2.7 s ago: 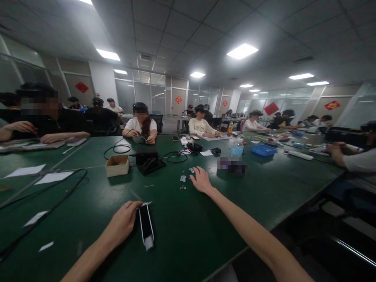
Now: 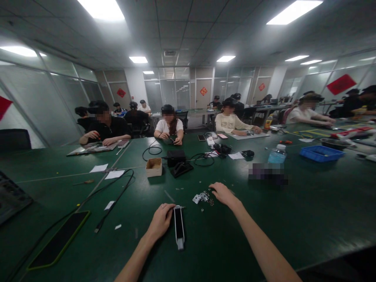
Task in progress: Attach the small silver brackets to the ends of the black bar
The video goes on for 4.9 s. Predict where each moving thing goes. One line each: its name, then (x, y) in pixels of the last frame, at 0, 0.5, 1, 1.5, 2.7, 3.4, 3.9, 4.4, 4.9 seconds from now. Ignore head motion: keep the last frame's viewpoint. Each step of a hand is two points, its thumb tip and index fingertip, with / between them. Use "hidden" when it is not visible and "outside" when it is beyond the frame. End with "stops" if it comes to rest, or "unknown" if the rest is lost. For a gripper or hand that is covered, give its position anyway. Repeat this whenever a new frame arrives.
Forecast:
black bar with silver frame: (179, 226) (179, 227) (181, 227) (179, 227) (182, 231) (182, 230) (184, 230) (183, 237) (183, 233)
left hand: (171, 211)/(177, 208) (171, 211)/(176, 209) (172, 212)/(177, 211) (172, 211)/(177, 211) (172, 213)/(173, 212) (175, 213)/(175, 215) (175, 213)/(176, 213) (183, 215)/(186, 214) (181, 216)/(184, 215)
right hand: (214, 192)/(209, 189) (211, 196)/(212, 200) (189, 207)/(187, 208) (186, 210)/(186, 209) (217, 192)/(215, 191) (215, 200)/(212, 201) (201, 198)/(198, 200) (186, 213)/(182, 210) (186, 218)/(179, 213)

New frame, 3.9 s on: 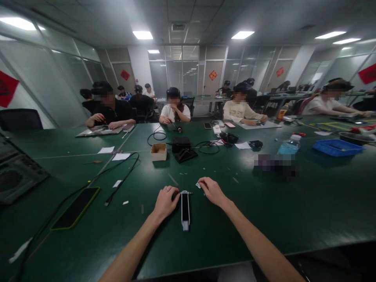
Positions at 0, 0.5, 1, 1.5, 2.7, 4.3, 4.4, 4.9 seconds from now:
left hand: (178, 195)/(178, 194) (185, 197)/(187, 196) (183, 197)/(186, 196) (171, 193)/(173, 191) (176, 195)/(177, 195) stops
right hand: (203, 183)/(200, 184) (188, 195)/(184, 192) (188, 199)/(181, 194) (196, 192)/(192, 190) (192, 195)/(191, 196) (230, 160)/(228, 141) (219, 168)/(218, 160) (214, 182)/(212, 182)

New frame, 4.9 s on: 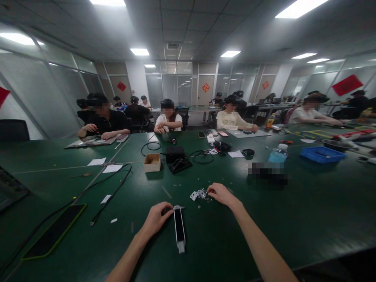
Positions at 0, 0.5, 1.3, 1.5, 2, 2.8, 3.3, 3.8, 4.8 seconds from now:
right hand: (210, 192)/(208, 193) (200, 194)/(199, 194) (186, 208)/(183, 208) (185, 207)/(183, 208) (184, 207)/(183, 206) (184, 205)/(182, 205) (183, 204)/(182, 206) (184, 205)/(182, 207) (181, 202)/(183, 203)

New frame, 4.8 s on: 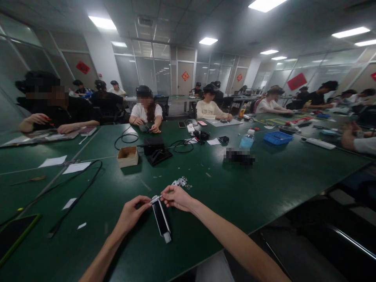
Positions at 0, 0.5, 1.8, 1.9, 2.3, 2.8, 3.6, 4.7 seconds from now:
right hand: (160, 195)/(163, 195) (161, 197)/(158, 198) (217, 163)/(226, 158) (221, 162)/(231, 159) (216, 165)/(224, 162) (169, 187)/(169, 184) (187, 177)/(184, 177) (167, 197)/(164, 197)

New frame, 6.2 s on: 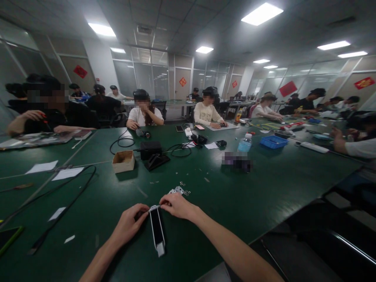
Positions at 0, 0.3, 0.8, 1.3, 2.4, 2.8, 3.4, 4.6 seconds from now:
right hand: (161, 208)/(158, 206) (158, 209)/(156, 206) (188, 187)/(186, 188) (191, 194)/(188, 195) (154, 209)/(155, 206) (166, 206)/(164, 205) (162, 207)/(162, 207) (185, 188)/(183, 189)

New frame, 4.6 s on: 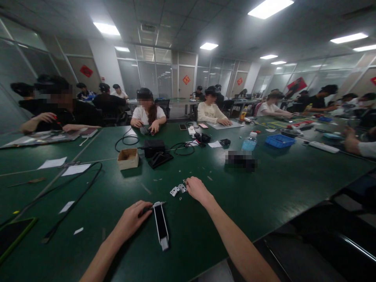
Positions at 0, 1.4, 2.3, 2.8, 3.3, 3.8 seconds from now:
left hand: (150, 211)/(154, 207) (153, 208)/(155, 203) (143, 205)/(143, 200) (144, 205)/(143, 201) (144, 209)/(146, 206) (150, 210)/(152, 209)
right hand: (188, 185)/(186, 186) (157, 205)/(156, 203) (223, 166)/(231, 163) (223, 167)/(230, 164) (196, 172)/(194, 169) (166, 201)/(165, 202)

